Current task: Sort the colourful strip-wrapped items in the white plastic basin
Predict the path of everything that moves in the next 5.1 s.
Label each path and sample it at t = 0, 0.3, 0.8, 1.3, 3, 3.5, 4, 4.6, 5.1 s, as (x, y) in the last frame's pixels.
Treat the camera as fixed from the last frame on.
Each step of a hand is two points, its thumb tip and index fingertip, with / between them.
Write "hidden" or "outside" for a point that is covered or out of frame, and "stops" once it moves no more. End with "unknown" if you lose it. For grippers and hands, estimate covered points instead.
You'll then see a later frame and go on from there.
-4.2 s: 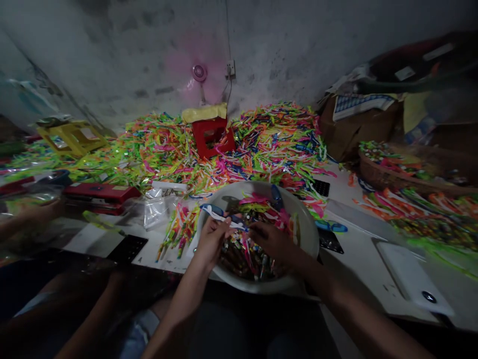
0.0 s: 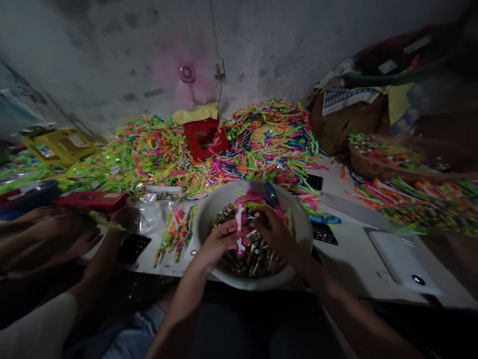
pink and white plastic strip toy: (240, 227) (240, 226) (221, 216) (221, 218) (197, 210) hidden hidden hidden hidden
left hand: (244, 233)/(246, 223) (243, 231)/(244, 220) (230, 219)/(225, 214) (229, 220)/(226, 213) (203, 215)/(200, 210) (215, 213)/(220, 205) (253, 218)/(256, 214) (232, 221)/(233, 216) (230, 219)/(229, 212)
right hand: (255, 219)/(253, 212) (257, 218)/(254, 217) (248, 231)/(247, 231) (247, 237)/(244, 235) (252, 267)/(248, 262) (243, 252)/(246, 250) (246, 254)/(245, 250) (246, 235)/(250, 222) (252, 225)/(261, 224)

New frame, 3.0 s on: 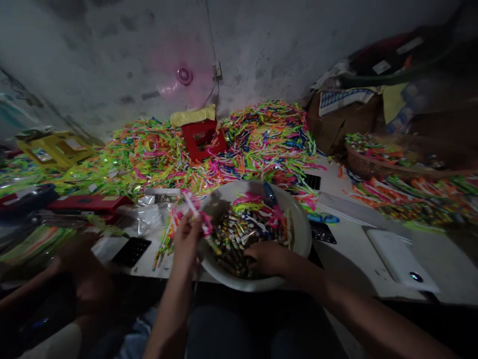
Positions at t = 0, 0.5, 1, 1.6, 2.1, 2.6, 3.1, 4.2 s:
blue and white plastic strip toy: hidden hidden hidden (224, 218) (218, 218) (214, 219) (214, 219) (217, 222)
left hand: (201, 216)/(198, 211) (214, 214)/(218, 206) (252, 218)/(255, 214) (230, 221)/(231, 217) (229, 220)/(227, 213) (227, 219)/(225, 212) (228, 220)/(225, 214) (230, 223)/(232, 219)
right hand: (252, 267)/(247, 262) (242, 253)/(245, 250) (245, 254)/(245, 250) (245, 235)/(249, 222) (250, 225)/(260, 224) (246, 237)/(246, 230) (246, 237)/(245, 232) (242, 236)/(244, 244)

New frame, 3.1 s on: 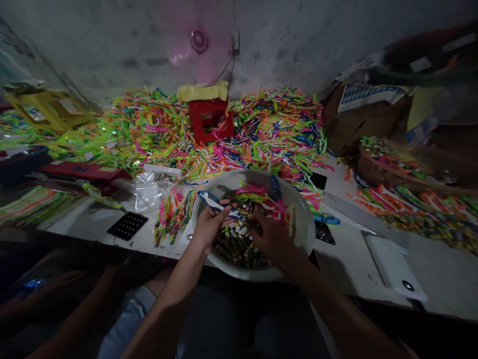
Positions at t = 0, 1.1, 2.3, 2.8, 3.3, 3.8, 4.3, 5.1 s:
blue and white plastic strip toy: (218, 205) (222, 209) (192, 189) hidden hidden hidden hidden hidden
green and white plastic strip toy: hidden hidden hidden hidden (217, 206) (245, 220) (221, 207) (220, 209)
left hand: (233, 208)/(229, 202) (237, 212)/(238, 208) (202, 186)/(203, 180) (249, 200)/(250, 198) (217, 202)/(215, 207) (243, 232)/(239, 214) (235, 210)/(234, 208) (237, 213)/(234, 203)
right hand: (249, 228)/(248, 223) (247, 226)/(247, 235) (245, 242)/(241, 233) (246, 242)/(242, 239) (250, 225)/(251, 218) (256, 220)/(260, 215) (255, 222)/(255, 217) (253, 222)/(249, 223)

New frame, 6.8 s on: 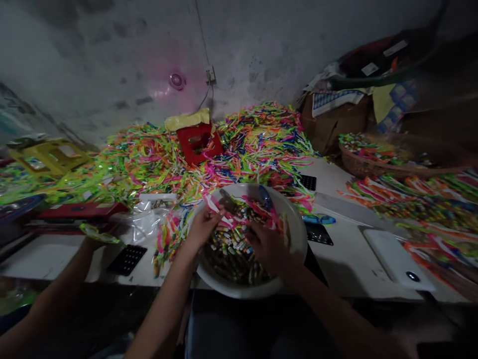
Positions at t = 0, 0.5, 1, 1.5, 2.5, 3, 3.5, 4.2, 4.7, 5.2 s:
pink and white plastic strip toy: (219, 210) (211, 226) (213, 227) (216, 227) hidden hidden hidden hidden hidden hidden
pink and white plastic strip toy: hidden hidden hidden hidden hidden hidden (229, 229) (207, 228) (209, 229) (213, 231)
left hand: (226, 211)/(225, 208) (221, 227)/(215, 218) (223, 227)/(216, 219) (226, 229)/(222, 224) (210, 214)/(215, 206) (228, 224)/(232, 223) (225, 237)/(231, 228) (216, 225)/(218, 218) (218, 229)/(216, 220) (221, 230)/(219, 221)
right hand: (248, 235)/(243, 232) (242, 241)/(239, 233) (243, 241)/(234, 234) (240, 242)/(237, 246) (250, 281)/(248, 273) (244, 260)/(241, 260) (244, 228)/(246, 229) (242, 234)/(241, 236) (239, 242)/(235, 235) (239, 244)/(235, 237)

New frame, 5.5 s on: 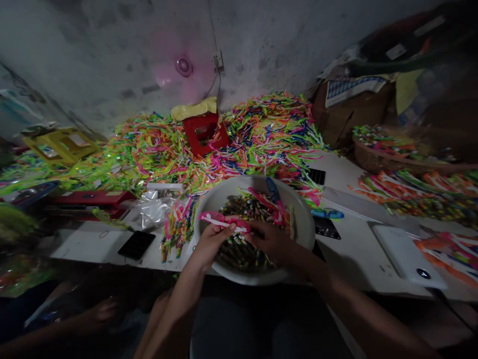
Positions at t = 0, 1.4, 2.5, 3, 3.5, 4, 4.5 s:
pink plastic strip toy: hidden hidden (239, 215) (241, 219) (241, 221) (239, 227) (250, 215)
green and white plastic strip toy: hidden hidden (245, 201) (230, 224) (223, 232) (214, 245) (212, 235)
left hand: (235, 226)/(237, 217) (243, 192)/(243, 193) (238, 221)/(228, 223) (243, 231)/(235, 229) (228, 222)/(234, 225) (221, 232)/(225, 232) (210, 236)/(214, 232)
right hand: (246, 235)/(244, 236) (254, 266)/(249, 268) (252, 220)/(255, 205) (246, 232)/(251, 227) (247, 233)/(253, 231) (249, 239)/(250, 235) (254, 229)/(256, 228)

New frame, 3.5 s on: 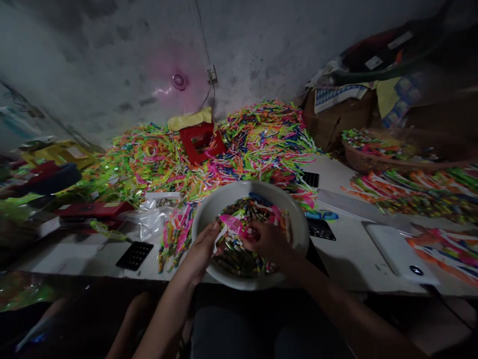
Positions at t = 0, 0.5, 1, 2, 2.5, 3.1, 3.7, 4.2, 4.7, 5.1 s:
pink plastic strip toy: (238, 226) (235, 232) (245, 220) hidden hidden hidden hidden hidden hidden hidden
green and white plastic strip toy: (220, 238) (211, 251) (209, 242) (216, 223) (218, 223) (219, 220) (196, 216) hidden hidden hidden
blue and white plastic strip toy: (265, 193) (265, 193) (265, 193) (265, 193) (265, 193) (265, 193) (265, 193) (265, 193) (265, 193) (219, 217)
left hand: (223, 227)/(230, 231) (218, 238)/(222, 238) (206, 242)/(210, 239) (226, 224)/(220, 214) (226, 223)/(223, 214) (232, 226)/(232, 215) (203, 217)/(202, 214) (228, 202)/(229, 194) (254, 199)/(255, 191) (223, 220)/(225, 210)
right hand: (243, 238)/(249, 236) (246, 244)/(246, 240) (249, 234)/(252, 232) (245, 236)/(243, 233) (245, 235)/(244, 235) (243, 238)/(242, 235) (240, 245)/(240, 238) (253, 258)/(248, 255) (249, 252)/(246, 254) (244, 236)/(251, 234)

